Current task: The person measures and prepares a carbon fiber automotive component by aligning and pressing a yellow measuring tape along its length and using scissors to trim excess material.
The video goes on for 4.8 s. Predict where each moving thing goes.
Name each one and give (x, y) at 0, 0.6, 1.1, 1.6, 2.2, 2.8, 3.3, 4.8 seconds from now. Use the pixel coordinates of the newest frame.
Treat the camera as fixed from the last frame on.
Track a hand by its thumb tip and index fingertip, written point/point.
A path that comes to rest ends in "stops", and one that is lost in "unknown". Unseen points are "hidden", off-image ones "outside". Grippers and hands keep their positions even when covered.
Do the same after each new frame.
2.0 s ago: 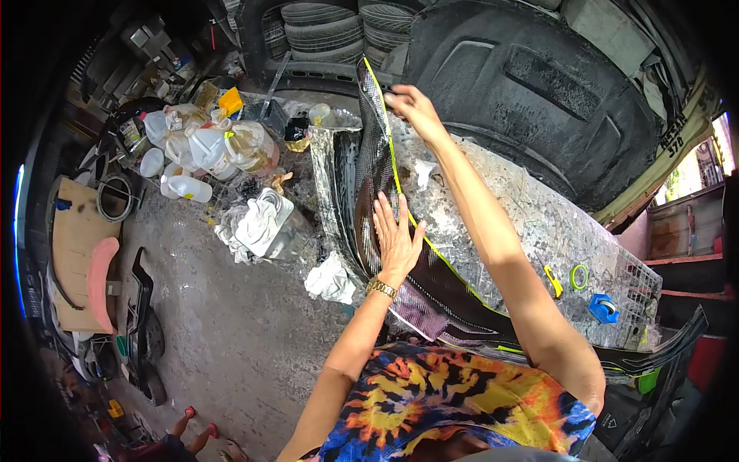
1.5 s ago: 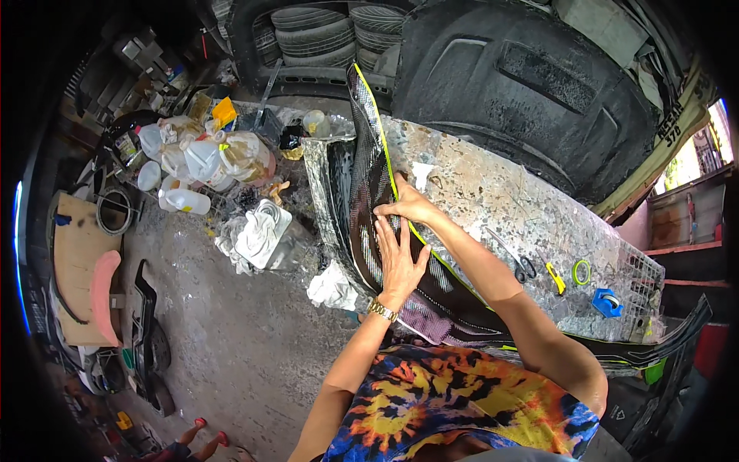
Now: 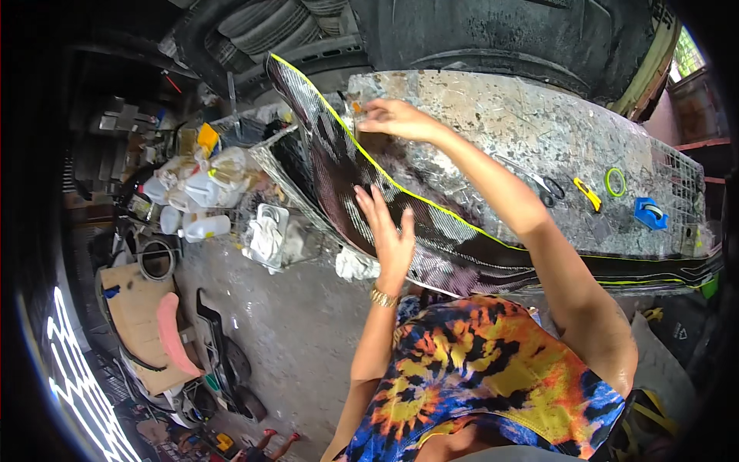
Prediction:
carbon fiber fabric sheet with yellow taped edge: (369, 202) (379, 205) (374, 199) (383, 205) (373, 202) (364, 197) (348, 190) (333, 171)
left hand: (410, 210)/(371, 185) (427, 240)/(389, 210) (429, 235)/(389, 207) (408, 243)/(384, 211) (383, 257)/(381, 247) (365, 237)/(369, 217) (341, 234)/(337, 196) (289, 186)/(302, 159)
right hand: (359, 128)/(365, 107) (394, 210)/(397, 153) (371, 183)/(384, 128) (371, 153)/(372, 124) (407, 228)/(386, 206) (396, 235)/(378, 209) (347, 226)/(344, 190) (317, 210)/(319, 169)

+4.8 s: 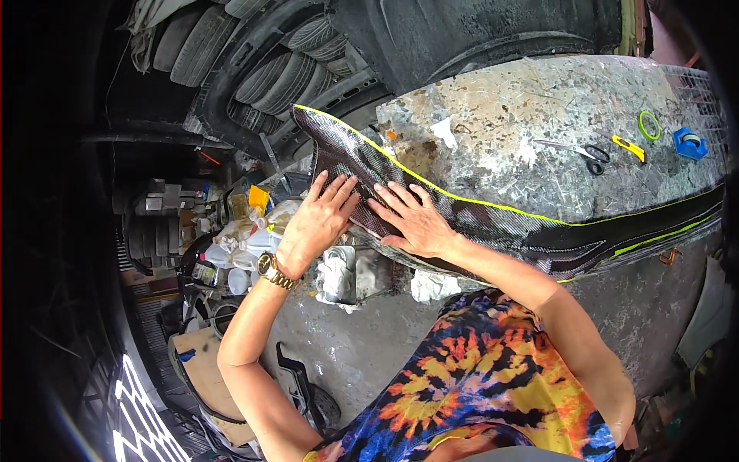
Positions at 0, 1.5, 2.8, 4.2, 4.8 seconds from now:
carbon fiber fabric sheet with yellow taped edge: (387, 199) (404, 203) (417, 211) (420, 223) (404, 214)
left hand: (348, 222)/(354, 194) (358, 226)/(365, 204) (421, 244)/(427, 226) (398, 239)/(401, 212) (389, 233)/(387, 205)
right hand: (381, 239)/(373, 200) (412, 249)/(396, 213) (445, 254)/(438, 221) (438, 260)/(434, 231) (406, 242)/(401, 217)

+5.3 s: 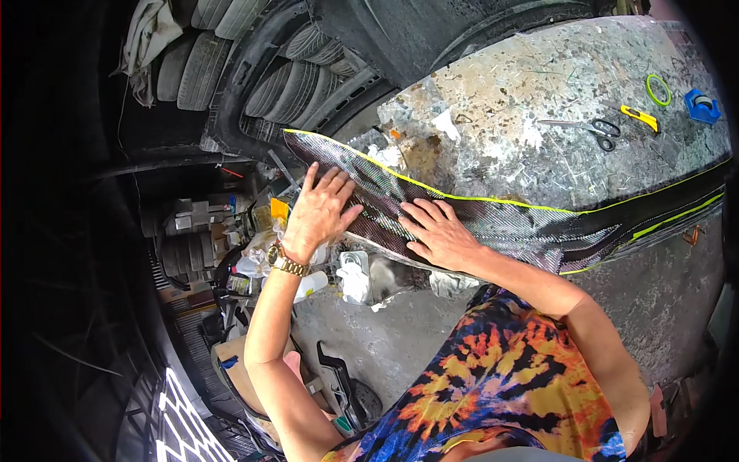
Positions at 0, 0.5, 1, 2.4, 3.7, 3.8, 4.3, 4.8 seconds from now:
carbon fiber fabric sheet with yellow taped edge: (395, 213) (395, 213) (397, 211) (409, 208) (413, 218) stops
left hand: (360, 208)/(352, 182) (352, 205)/(347, 181) (381, 213)/(372, 199) (371, 202)/(367, 184) (395, 194)/(348, 189) (393, 190)/(346, 186) (389, 181)/(341, 178) (385, 185)/(346, 176)
right hand: (410, 244)/(404, 218) (393, 241)/(389, 201) (399, 242)/(391, 207) (400, 223)/(420, 215) (414, 221)/(404, 216) (414, 220)/(406, 215) (397, 220)/(398, 213) (400, 221)/(402, 216)

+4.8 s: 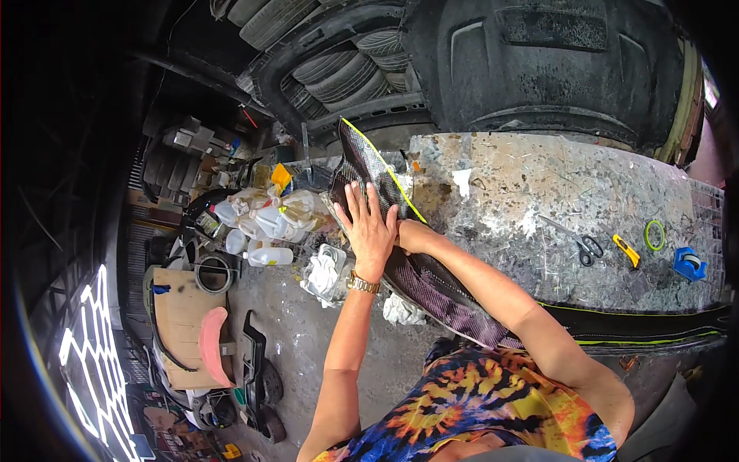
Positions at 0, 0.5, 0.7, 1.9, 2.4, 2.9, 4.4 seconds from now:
carbon fiber fabric sheet with yellow taped edge: (404, 245) (410, 242) (415, 239) (401, 249) (399, 249) (398, 246) (441, 262)
left hand: (395, 207)/(366, 183) (396, 211)/(369, 185) (397, 215)/(367, 185) (389, 253)/(389, 226) (388, 252)/(388, 228) (383, 230)/(377, 207) (419, 343)/(432, 340)
right hand: (389, 242)/(392, 238) (409, 195)/(422, 164) (391, 203)/(398, 152) (405, 268)/(408, 242) (399, 262)/(398, 234) (399, 259)/(396, 233) (540, 314)/(534, 298)

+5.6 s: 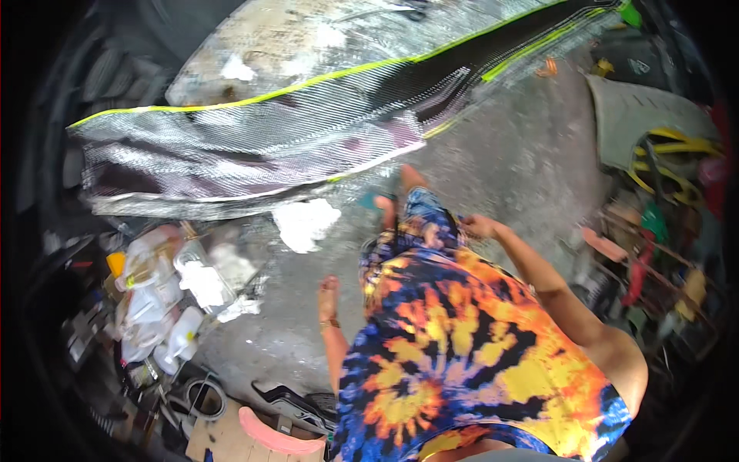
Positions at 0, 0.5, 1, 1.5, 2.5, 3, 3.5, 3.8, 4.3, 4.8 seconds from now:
carbon fiber fabric sheet with yellow taped edge: (254, 144) (254, 144) (239, 169) (231, 176) (246, 177) (226, 174) (226, 178) (225, 180) (217, 183) (195, 187)
left hand: (332, 279)/(336, 278) (332, 282)/(332, 268) (228, 216)/(219, 185) (229, 220)/(224, 195) (244, 205)/(239, 196) (223, 193)/(220, 185) (220, 193)/(219, 185) (220, 193)/(219, 186) (215, 200)/(216, 180) (175, 202)/(169, 179)
right hand: (460, 230)/(460, 233) (383, 214)/(365, 200) (257, 229)/(236, 184) (267, 238)/(246, 195) (258, 211)/(276, 191) (254, 189)/(244, 172) (272, 226)/(230, 198) (283, 234)/(245, 211) (270, 236)/(228, 210) (233, 224)/(205, 190)

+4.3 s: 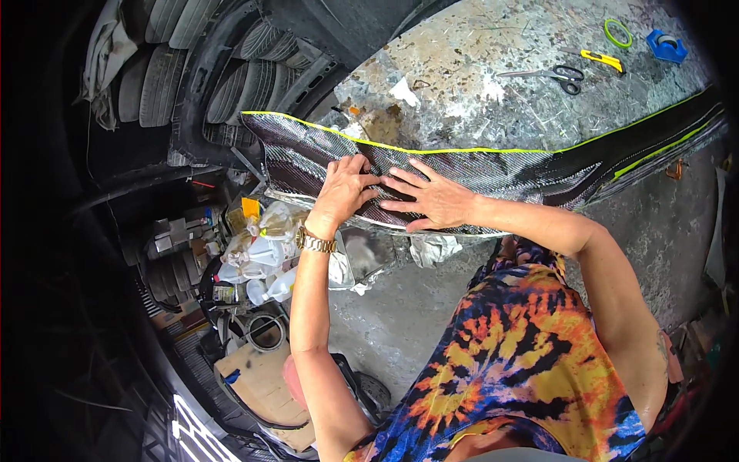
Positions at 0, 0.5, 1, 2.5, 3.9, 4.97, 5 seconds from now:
carbon fiber fabric sheet with yellow taped edge: (383, 185) (374, 185) (375, 178) (395, 183) (403, 179) (416, 182) (419, 183)
left hand: (374, 193)/(378, 178) (347, 187)/(346, 169) (380, 253)/(376, 240) (365, 200)/(372, 217) (359, 200)/(315, 215) (368, 200)/(324, 217) (368, 200)/(323, 216)
right hand: (408, 232)/(382, 203) (384, 215)/(368, 183) (376, 207)/(361, 166) (385, 198)/(353, 186) (405, 207)/(373, 191) (417, 208)/(387, 198) (418, 208)/(388, 199)

